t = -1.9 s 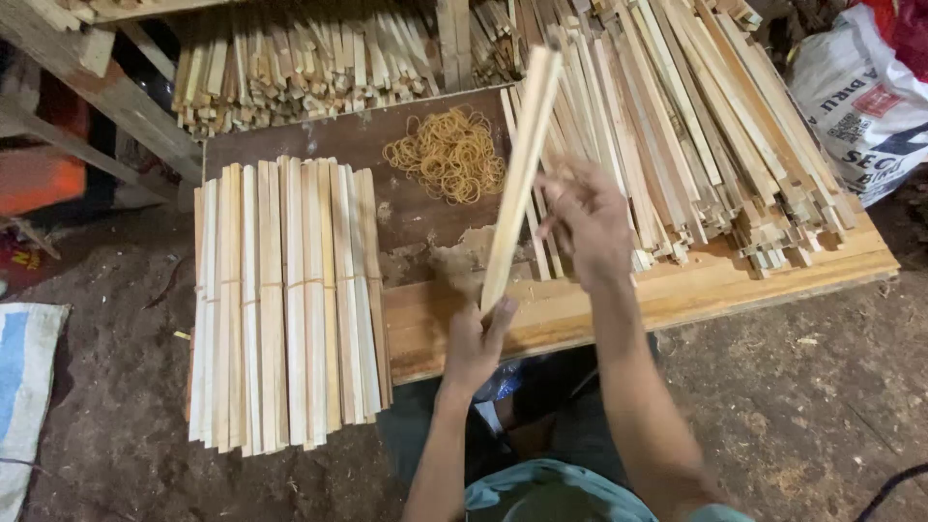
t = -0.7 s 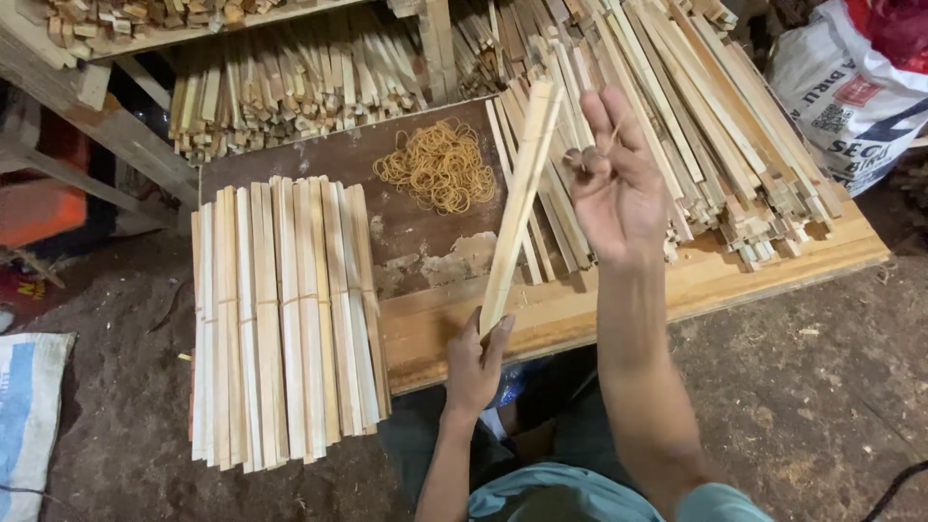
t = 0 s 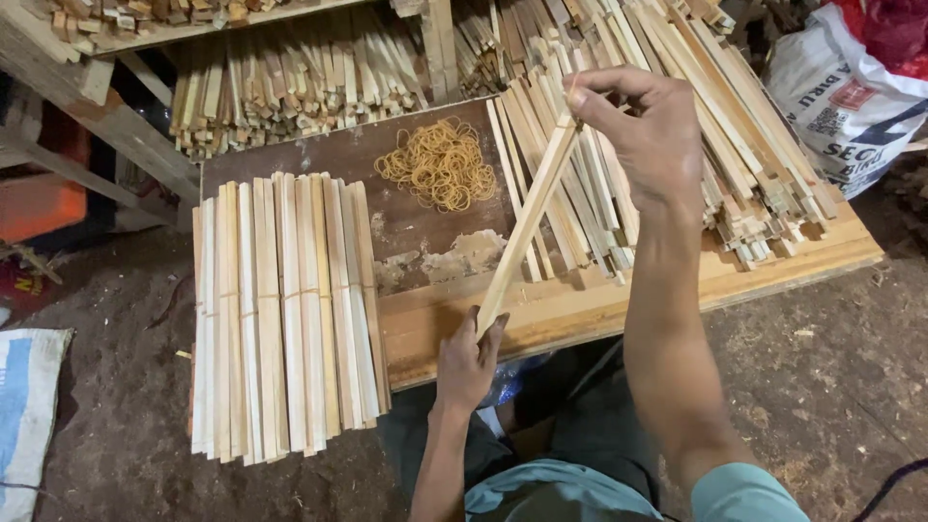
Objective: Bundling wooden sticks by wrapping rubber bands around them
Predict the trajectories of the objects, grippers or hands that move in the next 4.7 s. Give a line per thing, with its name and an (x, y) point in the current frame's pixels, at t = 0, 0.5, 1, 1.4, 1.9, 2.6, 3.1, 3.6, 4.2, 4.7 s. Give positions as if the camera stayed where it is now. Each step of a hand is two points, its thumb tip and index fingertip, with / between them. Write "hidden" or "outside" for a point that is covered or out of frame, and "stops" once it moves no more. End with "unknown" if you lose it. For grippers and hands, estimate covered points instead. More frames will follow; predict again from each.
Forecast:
pair of pale wooden sticks: (526, 229) (526, 235) (504, 221) (497, 222) (478, 233) (348, 258) (232, 316) (253, 300) hidden hidden
tan rubber band: (568, 126) (563, 141) (522, 103) (506, 117) (478, 247) (347, 264) (229, 316) (253, 300) hidden hidden
left hand: (500, 324)/(494, 315) (510, 331)/(506, 320) (504, 324)/(500, 312) (504, 323)/(501, 312) (489, 297)/(480, 275) (377, 340)/(355, 321) (282, 385)/(266, 379) (368, 330)/(346, 315) (536, 271)/(523, 233) (532, 269)/(530, 261)
right hand: (570, 99)/(573, 82) (588, 103)/(579, 141) (525, 108)/(535, 89) (519, 113)/(519, 126) (492, 244)/(493, 250) (375, 260)/(380, 250) (261, 312)/(273, 278) (430, 241)/(429, 225) (546, 245)/(551, 223) (554, 255)/(555, 240)

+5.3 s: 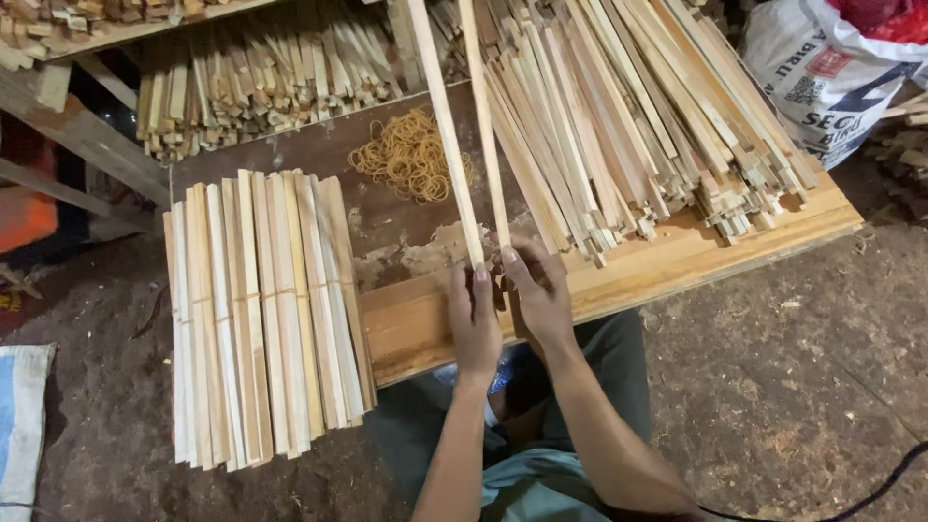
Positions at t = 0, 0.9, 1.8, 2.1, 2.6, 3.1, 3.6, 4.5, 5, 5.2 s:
pair of cream and tan wooden sticks: (471, 167) (477, 184) (396, 214) (403, 197) (445, 208) (485, 208) (507, 232) (471, 258) (488, 265) (490, 272)
tan rubber band: hidden hidden (439, 174) (457, 219) (478, 285) (537, 178) (539, 138) (518, 211) (514, 201) (512, 213)
left hand: (485, 270)/(471, 259) (488, 283)/(493, 268) (428, 283)/(425, 279) (446, 261)/(430, 251) (467, 278)/(465, 265) (482, 310)/(464, 276) (502, 307)/(497, 294) (480, 292)/(483, 302) (497, 300)/(482, 305) (496, 302)/(489, 313)
right hand: (513, 250)/(505, 240) (490, 269)/(482, 262) (456, 163)/(452, 165) (458, 221)/(455, 217) (479, 280)/(490, 289) (517, 193)/(528, 157) (522, 139)/(529, 112) (570, 208)/(563, 168) (504, 191)/(507, 157) (499, 220)/(499, 191)

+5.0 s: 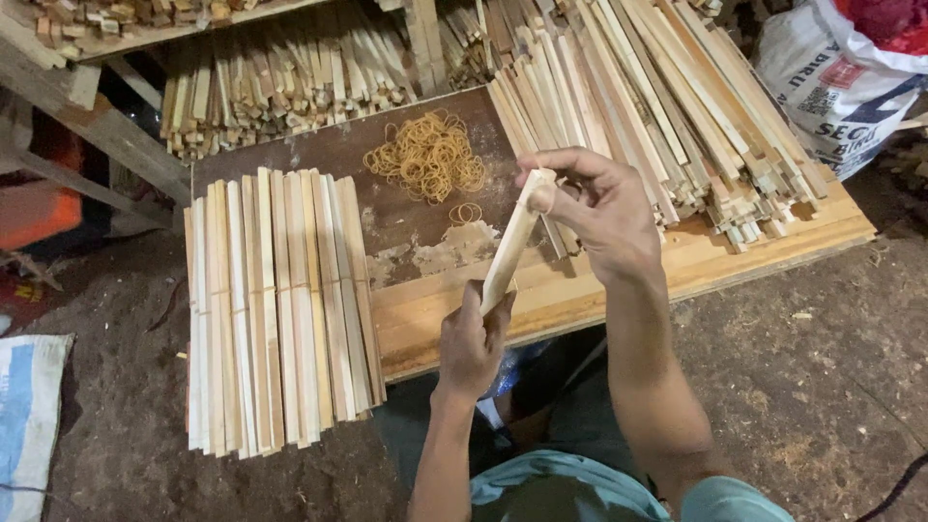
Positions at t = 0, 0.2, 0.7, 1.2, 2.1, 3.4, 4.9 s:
pair of cream and tan wooden sticks: (505, 264) (507, 271) (497, 266) (485, 266) (433, 255) (377, 289) (377, 289)
tan rubber band: (534, 200) (533, 211) (512, 189) (490, 225) (429, 255) (377, 275) hidden
left hand: (513, 299)/(498, 304) (512, 301)/(504, 311) (508, 298)/(500, 299) (500, 278)/(502, 278) (442, 298)/(431, 275) (540, 255)/(541, 221) (527, 305)/(525, 293)
right hand: (523, 191)/(526, 158) (518, 219)/(518, 190) (517, 183)/(520, 182) (504, 216)/(504, 227) (432, 269)/(436, 227) (579, 208)/(573, 198) (537, 243)/(535, 230)

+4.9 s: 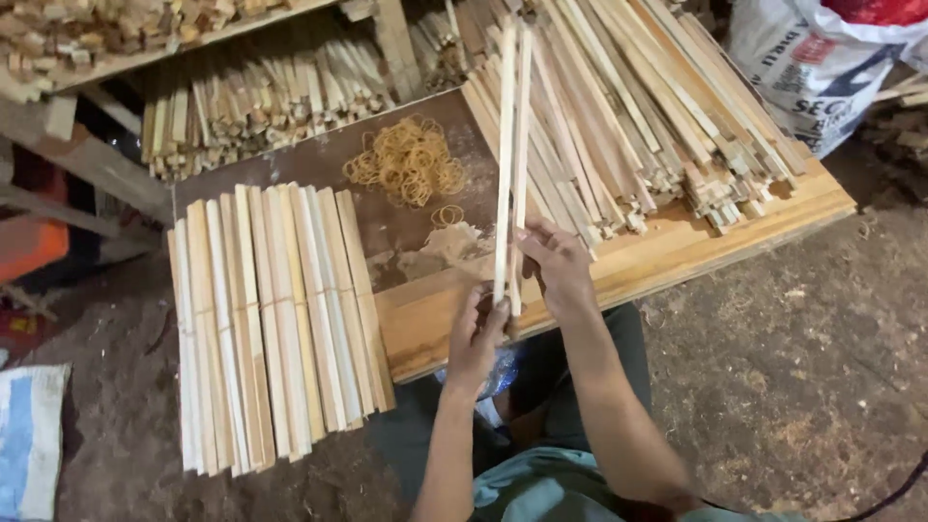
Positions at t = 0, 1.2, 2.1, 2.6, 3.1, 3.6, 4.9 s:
pair of whitish wooden sticks: (513, 181) (472, 188) (487, 213) (426, 246) (430, 236) (401, 254) (410, 278)
left hand: (509, 300)/(508, 288) (471, 301)/(493, 294) (497, 325)/(508, 313) (434, 227)/(435, 212) (422, 227)/(442, 206) (397, 233)/(412, 224) (429, 237)/(417, 234)
right hand: (518, 237)/(517, 224) (482, 271)/(493, 251) (484, 273)/(490, 246) (453, 322)/(448, 304) (451, 315)/(455, 316) (460, 266)/(461, 268) (475, 197)/(462, 205)

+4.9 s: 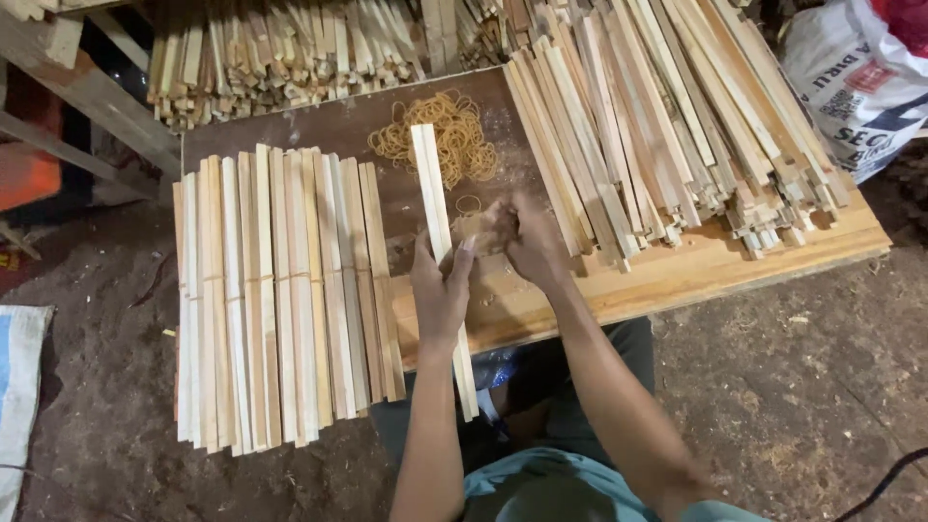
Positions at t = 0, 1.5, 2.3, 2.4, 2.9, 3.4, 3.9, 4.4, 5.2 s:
pair of whitish wooden sticks: (447, 276) (485, 279) (497, 282) (496, 277) (495, 270) (480, 268) (498, 238) (464, 230) (381, 272)
tan rubber band: (508, 212) (536, 220) (535, 232) (528, 232) (527, 205) (496, 237) (510, 232) (466, 231) (373, 271)
left hand: (474, 235)/(455, 229) (522, 288)/(523, 297) (527, 302)/(515, 306) (527, 297)/(521, 305) (524, 296)/(518, 294) (504, 279)/(502, 273) (506, 296)/(515, 286) (471, 293)/(479, 277) (415, 304)/(383, 279)
right hand: (513, 193)/(499, 201) (649, 203)/(631, 240) (547, 248)/(539, 238) (555, 244)/(557, 215) (536, 205)/(538, 204) (510, 235)/(516, 245) (529, 215)/(528, 220) (491, 236)/(494, 198) (398, 254)/(383, 264)

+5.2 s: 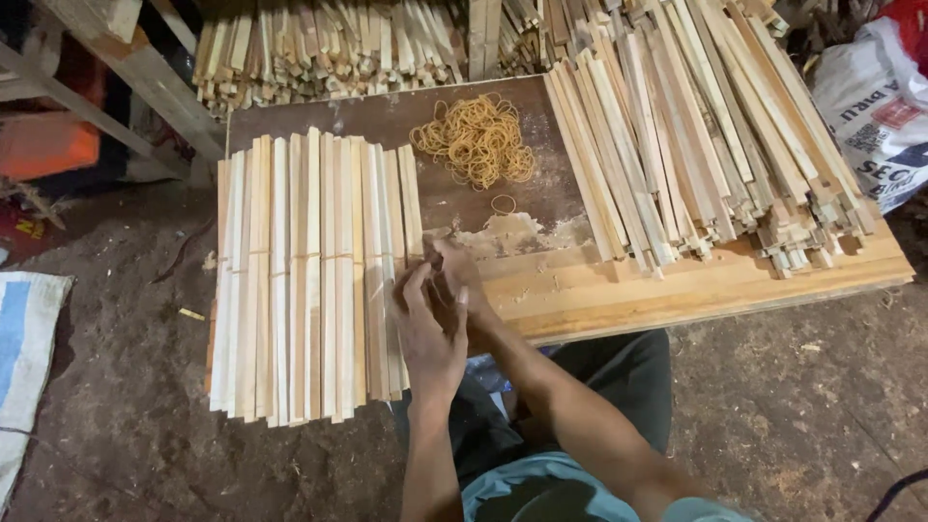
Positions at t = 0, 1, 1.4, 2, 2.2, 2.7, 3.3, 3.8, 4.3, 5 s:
pair of pinkish wooden sticks: hidden hidden (687, 136) (683, 145) (674, 133) (592, 122) (560, 136) (477, 205) (473, 233) (504, 238)
tan rubber band: (503, 204) (503, 204) (503, 204) (503, 204) (503, 204) (503, 204) (503, 204) (503, 204) (516, 202) (539, 247)
left hand: (466, 287)/(433, 262) (640, 251)/(632, 234) (677, 217)/(675, 202) (705, 208)/(675, 202) (696, 213)/(668, 199) (631, 242)/(619, 210) (610, 253)/(602, 234) (489, 204)/(502, 198) (480, 224)/(493, 235) (524, 245)/(526, 251)
right hand: (438, 243)/(422, 251) (679, 207)/(688, 192) (723, 189)/(690, 208) (690, 232)/(706, 213) (681, 242)/(696, 232) (645, 250)/(640, 223) (600, 264)/(597, 235) (525, 295)/(519, 283) (517, 202)/(518, 204) (560, 249)/(549, 252)

